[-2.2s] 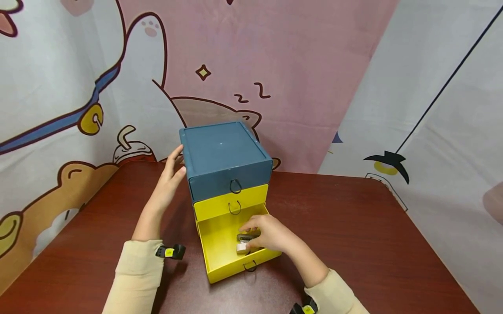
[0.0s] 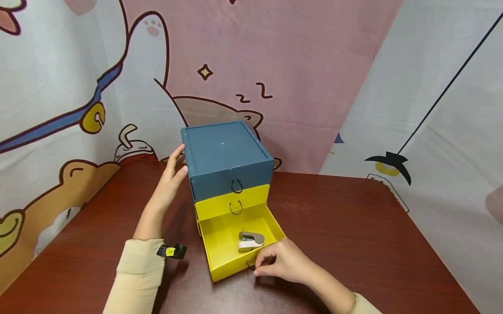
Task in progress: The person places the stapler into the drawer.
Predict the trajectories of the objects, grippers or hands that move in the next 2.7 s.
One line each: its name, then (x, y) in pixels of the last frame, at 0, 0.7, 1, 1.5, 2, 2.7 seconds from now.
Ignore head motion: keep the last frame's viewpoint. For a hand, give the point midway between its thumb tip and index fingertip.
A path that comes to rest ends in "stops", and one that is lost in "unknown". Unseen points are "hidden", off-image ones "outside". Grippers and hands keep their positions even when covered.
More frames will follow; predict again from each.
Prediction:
small grey and white stapler: (251, 242) (246, 231) (242, 224) hidden hidden hidden
yellow drawer with black loop handle: (242, 246) (239, 239) (237, 233) (234, 225) (231, 220) (232, 220)
right hand: (261, 275) (255, 263) (249, 252) (244, 237) (241, 231) unknown

